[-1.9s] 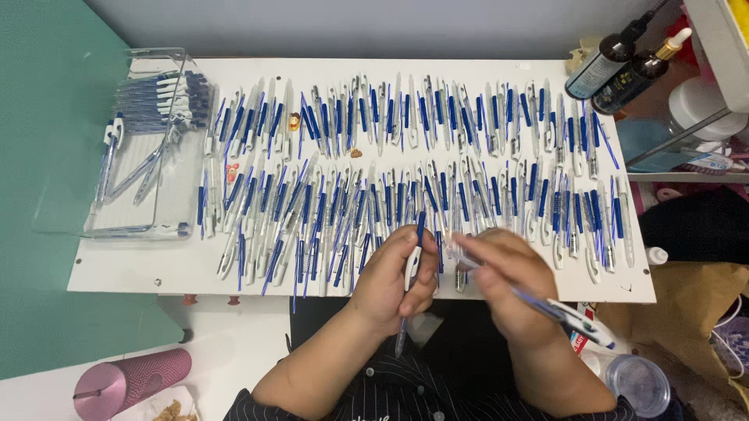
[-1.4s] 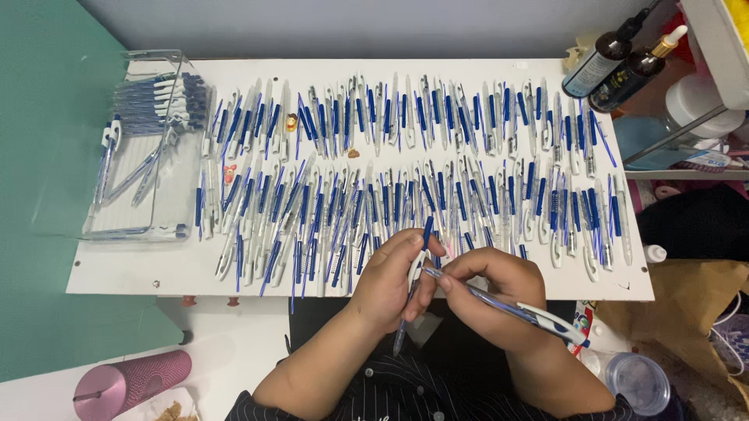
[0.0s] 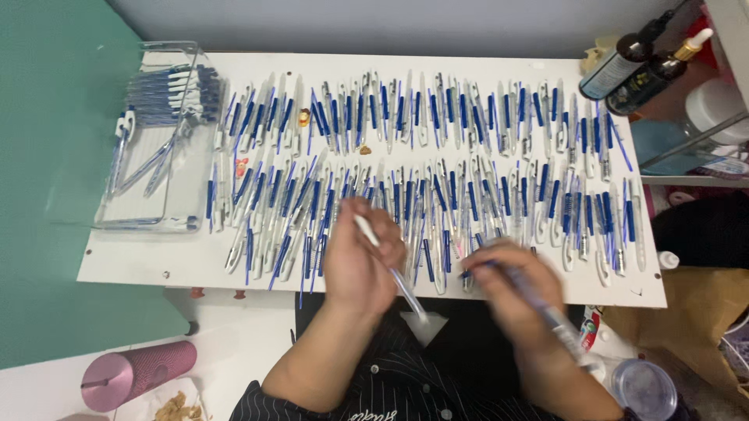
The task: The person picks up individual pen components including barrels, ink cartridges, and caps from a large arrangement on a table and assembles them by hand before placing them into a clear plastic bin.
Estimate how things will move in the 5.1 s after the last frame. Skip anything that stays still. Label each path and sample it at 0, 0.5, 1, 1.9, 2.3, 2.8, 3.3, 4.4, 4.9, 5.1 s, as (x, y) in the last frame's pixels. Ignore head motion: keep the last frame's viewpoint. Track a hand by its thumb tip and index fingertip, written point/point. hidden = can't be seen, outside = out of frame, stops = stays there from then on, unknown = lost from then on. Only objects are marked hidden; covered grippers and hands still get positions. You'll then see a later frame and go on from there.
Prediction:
complete blue and white pen: (544, 311) (496, 326) (563, 225) (468, 181) (569, 184) (643, 179) (588, 216) (480, 142) (433, 187) (450, 178)
clear pen barrel with white clip: (390, 267) (443, 272) (452, 201) (414, 162) (490, 158) (564, 128) (531, 172) (454, 147) (398, 165) (408, 163)
blue pen plunger: (470, 272) hidden hidden hidden (443, 152) stops
thin blue ink refill: hidden hidden hidden hidden hidden (449, 217) (459, 206) (409, 164) (384, 164) (384, 164)
clear pen barrel with white clip: (164, 165) (164, 165) (164, 165) (164, 165) (164, 165) (164, 165) (164, 165) (164, 165) (237, 170) (267, 172)
left hand: (347, 199)/(365, 214) (387, 226)/(406, 233) (407, 242)/(425, 245) (367, 199)/(384, 194) (416, 215)/(437, 211) (438, 225)/(451, 225) (438, 221)/(447, 217) (392, 156)/(395, 148) (174, 137)/(159, 116) (145, 150)/(144, 138)
right hand: (477, 272)/(472, 266) (452, 286)/(463, 271) (469, 194)/(468, 177) (434, 182)/(425, 144) (489, 149)/(487, 135) (567, 125)/(558, 114) (486, 183)/(486, 167) (446, 132)/(450, 128) (405, 176)/(412, 160) (421, 166)/(413, 141)

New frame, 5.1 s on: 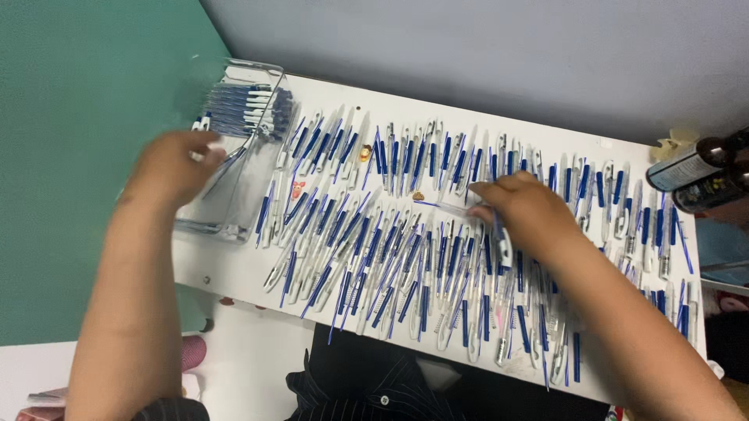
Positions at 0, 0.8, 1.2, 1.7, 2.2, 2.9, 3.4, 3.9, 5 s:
complete blue and white pen: (501, 234) (640, 338) (616, 333) (601, 336) (592, 340) (655, 328) (619, 333) (598, 363) (593, 294)
clear pen barrel with white clip: (462, 210) (492, 215) stops
clear pen barrel with white clip: (337, 198) (454, 231) (502, 276) (495, 273) (501, 273) (512, 299) (502, 304) (464, 307) (460, 315)
blue pen plunger: hidden hidden (517, 212) (519, 225) (518, 226) (549, 265) (519, 270) (487, 246) (498, 265)
left hand: (220, 152)/(220, 140) (449, 249)/(458, 216) (496, 270)/(516, 265) (487, 275)/(504, 245) (494, 283)/(507, 247) (506, 291)/(541, 284) (503, 273)/(535, 286) (480, 248)/(498, 270) (481, 255)/(506, 280)
right hand: (474, 216)/(470, 189) (564, 274)/(554, 250) (527, 285)/(533, 263) (516, 287)/(521, 272) (513, 282)/(519, 267) (573, 246)/(548, 246) (533, 248)/(515, 248) (501, 311)/(503, 262) (510, 240)/(500, 242)

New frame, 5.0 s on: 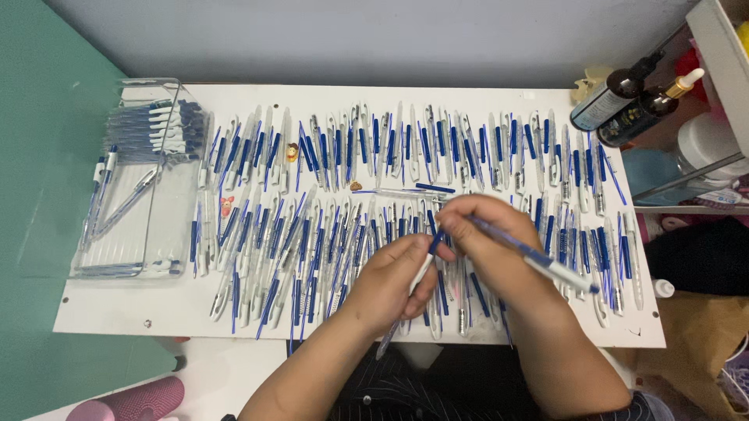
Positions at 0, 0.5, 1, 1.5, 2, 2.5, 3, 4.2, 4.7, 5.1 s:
complete blue and white pen: (527, 251) (534, 219) (487, 312) (636, 277) (638, 269) (623, 273) (551, 244) (637, 262) (628, 267) (630, 337)
clear pen barrel with white clip: (405, 302) (387, 300) (389, 250) (489, 233) (553, 203) (528, 229) (484, 240) (453, 228) stops
blue pen plunger: (437, 241) (446, 208) (440, 211) (434, 213) (434, 213) (434, 213) (434, 213) hidden hidden hidden
thin blue ink refill: hidden hidden hidden hidden (440, 246) (442, 228) (412, 227) (414, 239) stops
clear pen barrel with white clip: (129, 202) (129, 202) (129, 202) (129, 202) (129, 202) (129, 202) (129, 202) (129, 202) (212, 213) (279, 221)
left hand: (419, 234)/(449, 253) (401, 230)/(429, 239) (325, 208)/(356, 213) (426, 263)/(436, 245) (424, 260)/(438, 253) (414, 251)/(428, 244) (399, 240)/(404, 235) (160, 215)/(152, 216) (125, 195)/(136, 206) (242, 215)/(253, 191)
right hand: (440, 214)/(431, 218) (461, 179)/(463, 174) (414, 303)/(417, 253) (509, 223)/(521, 210) (552, 201)/(541, 193) (530, 201)/(524, 197) (468, 205)/(469, 208) (577, 219)/(579, 210) (579, 220)/(582, 213) (572, 270)/(540, 240)

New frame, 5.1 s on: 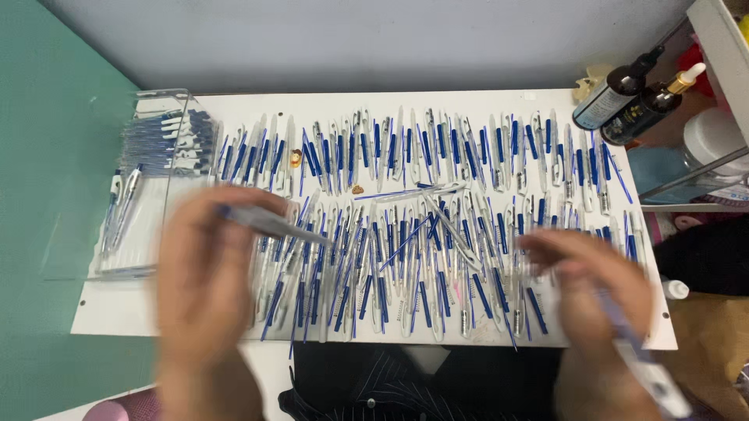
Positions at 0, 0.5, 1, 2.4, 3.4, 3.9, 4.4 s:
complete blue and white pen: (630, 339) (521, 343) (549, 351) (589, 320) (537, 359) (525, 348) (576, 355)
clear pen barrel with white clip: (281, 228) (429, 250) (431, 268) (454, 304) (416, 309) (426, 300) (417, 295)
blue pen plunger: (224, 210) (398, 198) (452, 218) (488, 279) (432, 247) (442, 248) (434, 253)
left hand: (244, 222)/(255, 200) (439, 268)/(442, 233) (429, 272)/(453, 247) (454, 304)/(476, 313) (424, 255)/(442, 268) (430, 262)/(446, 269) (422, 267)/(443, 272)
right hand: (569, 273)/(538, 243) (439, 287)/(443, 260) (464, 298)/(472, 278) (499, 266)/(484, 261) (443, 306)/(450, 297) (435, 299)/(441, 291) (480, 288)/(460, 276)

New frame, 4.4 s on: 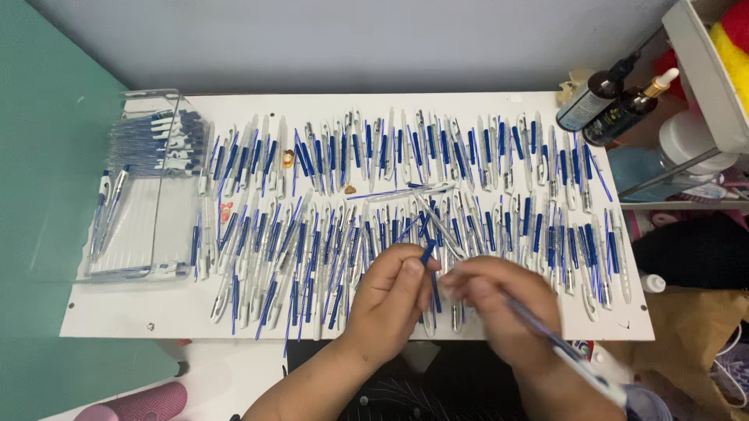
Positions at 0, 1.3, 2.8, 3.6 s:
complete blue and white pen: (564, 349) (577, 304) (553, 232) (567, 230)
clear pen barrel with white clip: (412, 292) (497, 238) (528, 176) (533, 180)
left hand: (417, 264)/(437, 269) (407, 246)/(413, 240) (359, 224)/(346, 193) (133, 185)/(171, 156)
right hand: (473, 285)/(454, 274) (497, 243)/(491, 232) (524, 165)/(530, 171) (537, 169)/(536, 164)

